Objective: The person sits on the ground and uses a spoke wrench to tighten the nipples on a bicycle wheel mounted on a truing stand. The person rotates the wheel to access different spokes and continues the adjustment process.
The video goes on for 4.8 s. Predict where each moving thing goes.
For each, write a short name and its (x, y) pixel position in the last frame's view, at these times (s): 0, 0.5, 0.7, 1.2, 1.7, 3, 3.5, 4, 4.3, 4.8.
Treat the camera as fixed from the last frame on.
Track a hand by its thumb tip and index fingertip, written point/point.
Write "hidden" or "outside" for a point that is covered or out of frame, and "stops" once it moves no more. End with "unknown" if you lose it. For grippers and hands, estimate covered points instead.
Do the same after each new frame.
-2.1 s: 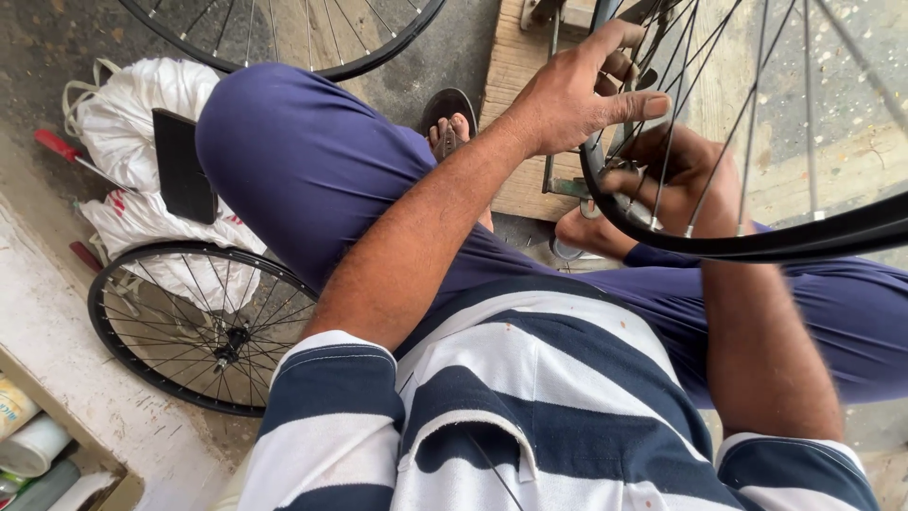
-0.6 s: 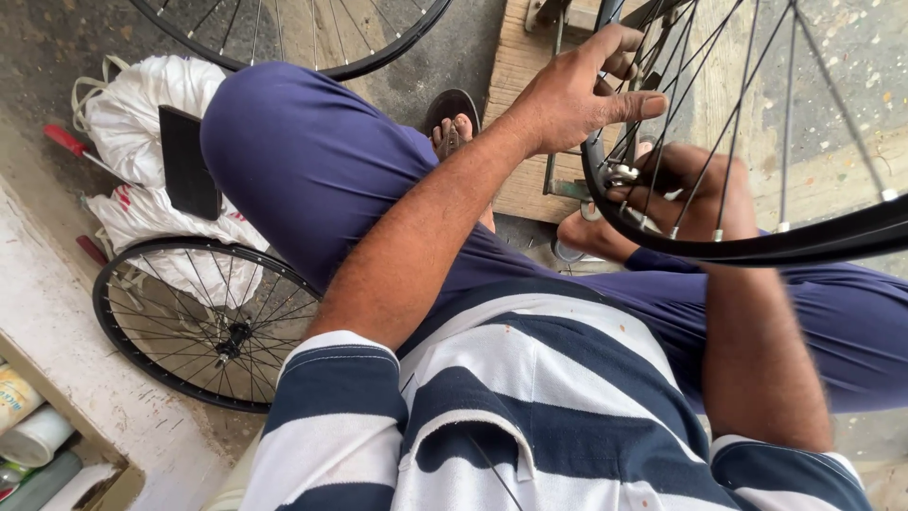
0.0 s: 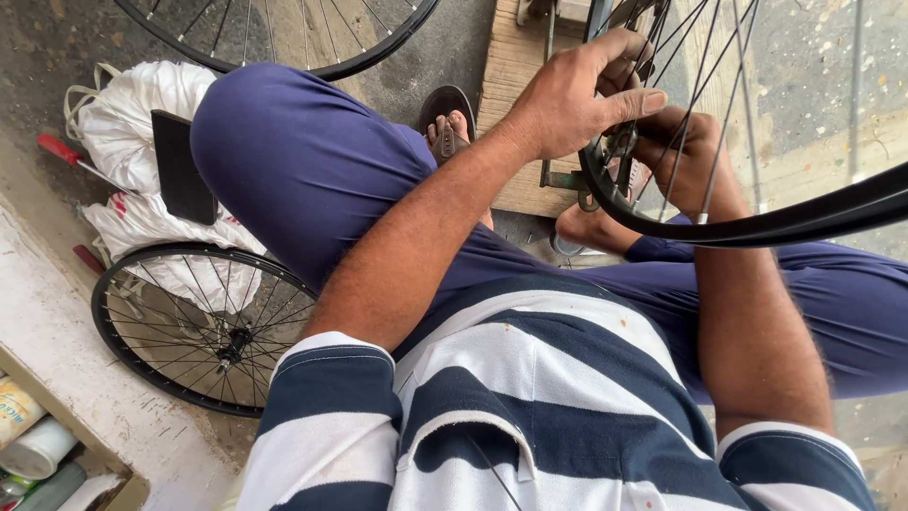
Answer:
black-rimmed spoked bicycle wheel: (743, 106) (739, 108) (739, 110) (746, 110) (746, 106) (781, 106) (747, 129) (752, 126) (777, 110) (743, 133)
round metal spoke wrench: (621, 139) (607, 149) (606, 149) (609, 148) (636, 190) (670, 140) (642, 159) (621, 166) (617, 173) (624, 170)
left hand: (661, 103)/(644, 54) (669, 110)/(650, 56) (669, 109)/(651, 65) (667, 117)/(646, 80) (698, 111)/(662, 102) (658, 243)/(665, 210) (606, 226)/(617, 195) (635, 238)/(631, 196) (683, 252)/(677, 210) (609, 213)/(610, 188)
right hand: (626, 140)/(621, 125) (631, 163)/(618, 141) (621, 156)/(604, 136) (571, 213)/(593, 163) (665, 193)/(628, 163) (671, 146)/(673, 135) (639, 156)/(643, 153) (624, 175)/(620, 170) (624, 169)/(611, 176) (630, 178)/(621, 180)

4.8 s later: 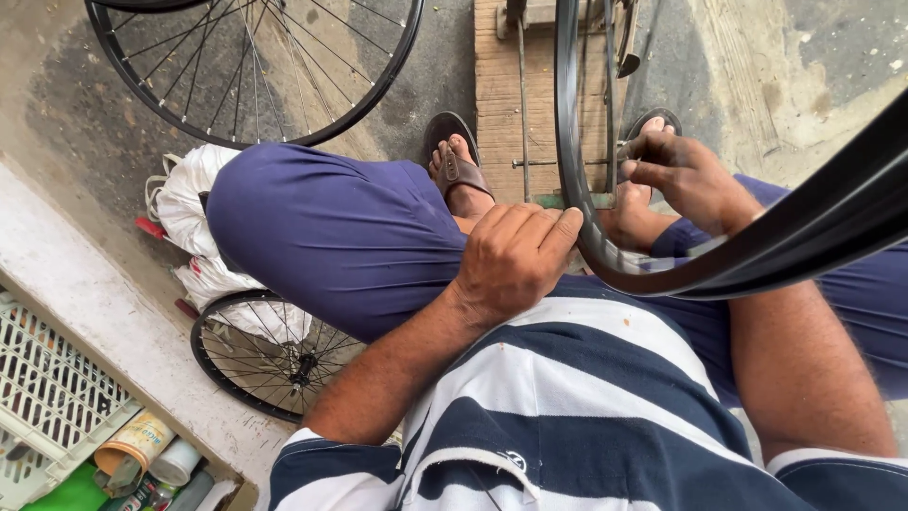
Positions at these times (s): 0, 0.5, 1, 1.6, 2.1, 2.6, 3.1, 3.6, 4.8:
black-rimmed spoked bicycle wheel: (717, 128) (716, 127) (714, 131) (697, 97) (692, 89) (690, 83) (708, 74) (699, 81) (730, 78)
round metal spoke wrench: (624, 159) (624, 158) (637, 150) (601, 145) (591, 151) (602, 154) (603, 162) (617, 208) (620, 159)
left hand: (579, 235)/(576, 209) (582, 235)/(578, 209) (573, 233)/(579, 217) (604, 116)/(595, 54) (601, 101)/(599, 95) (608, 103)/(611, 101) (622, 181)/(609, 149) (604, 218)/(638, 188) (629, 103)/(612, 106)
right hand: (630, 169)/(624, 169) (629, 153)/(619, 162) (641, 131)/(633, 146) (599, 152)/(599, 131) (587, 168)/(615, 137) (611, 164)/(620, 136) (608, 217)/(624, 188) (645, 244)/(644, 241) (633, 162)/(622, 127)

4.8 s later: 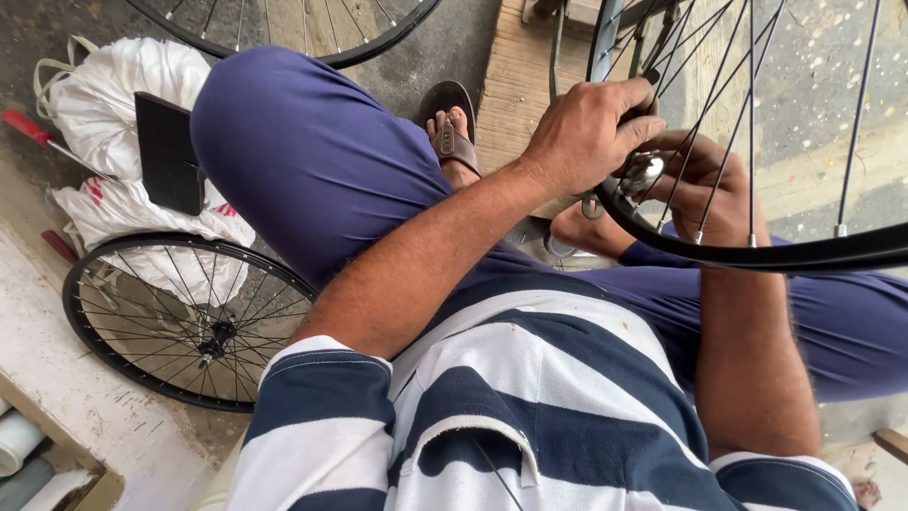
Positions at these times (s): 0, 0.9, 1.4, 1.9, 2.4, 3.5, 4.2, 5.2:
black-rimmed spoked bicycle wheel: (752, 121) (751, 119) (758, 116) (766, 106) (758, 111) (748, 119) (755, 118) (720, 126)
round metal spoke wrench: (641, 172) (631, 183) (645, 159) (677, 199) (629, 178) (627, 167) (621, 166) hidden
left hand: (664, 123)/(642, 124) (671, 159)/(678, 144) (659, 165)/(640, 136) (685, 223)/(676, 206) (671, 134)/(625, 130) (651, 137)/(640, 125) (658, 106)/(625, 96) (679, 99)/(663, 17)
right hand: (652, 176)/(650, 143) (667, 201)/(677, 165) (619, 218)/(634, 210) (671, 241)/(672, 242) (660, 181)/(648, 176) (639, 171)/(635, 150) (638, 167)/(634, 154) (577, 164)/(585, 158)

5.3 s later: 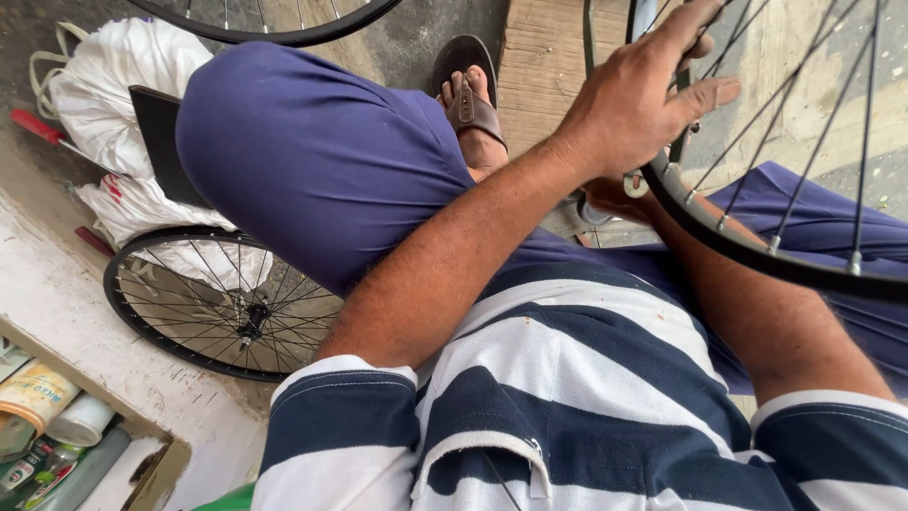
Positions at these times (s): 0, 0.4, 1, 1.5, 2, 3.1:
black-rimmed spoked bicycle wheel: (777, 128) (794, 90) (812, 68) (842, 106) (848, 78) (842, 91)
round metal spoke wrench: hidden hidden hidden (771, 131) (736, 114) (733, 125)
left hand: (736, 89)/outside (742, 65)/(720, 8) (744, 84)/(724, 12) (743, 82)/(715, 8) (738, 79)/(708, 11) (736, 69)/(716, 12)
right hand: (593, 153)/(600, 144) (563, 177)/(566, 166) (580, 181)/(576, 168) (810, 136)/(786, 118) (737, 117)/(736, 87) (733, 122)/(731, 102)

